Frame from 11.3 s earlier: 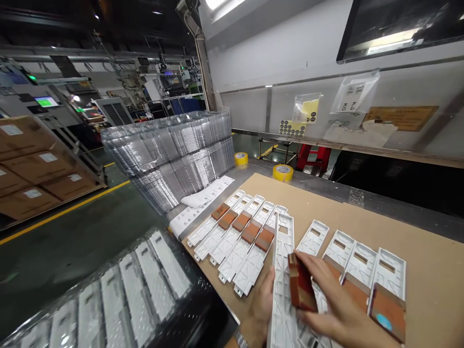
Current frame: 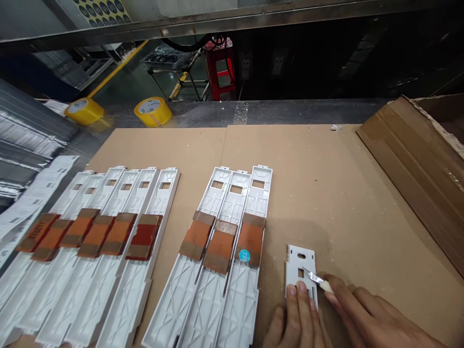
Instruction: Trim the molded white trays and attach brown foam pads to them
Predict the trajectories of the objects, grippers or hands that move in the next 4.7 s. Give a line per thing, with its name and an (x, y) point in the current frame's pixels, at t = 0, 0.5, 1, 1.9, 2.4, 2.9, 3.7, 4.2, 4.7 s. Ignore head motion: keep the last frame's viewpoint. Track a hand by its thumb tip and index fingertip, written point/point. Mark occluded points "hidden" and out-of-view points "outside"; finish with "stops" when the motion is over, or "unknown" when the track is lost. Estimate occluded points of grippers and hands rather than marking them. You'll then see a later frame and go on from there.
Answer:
white molded tray: (302, 295) (302, 296) (302, 296) (302, 303) outside (341, 321) (298, 297) stops
white-handled trimming knife: hidden hidden hidden (394, 307) (369, 308) (346, 310) (320, 283) stops
left hand: outside/(312, 301) outside/(313, 301) outside/(313, 301) (328, 341)/(315, 305) outside/(338, 342) unknown

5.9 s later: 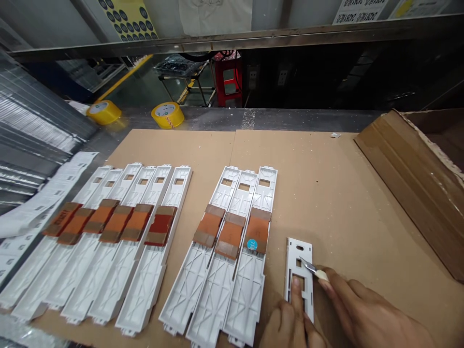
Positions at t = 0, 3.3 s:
white-handled trimming knife: (319, 273) (309, 290)
right hand: (334, 292)/(320, 279) (326, 287)/(297, 259)

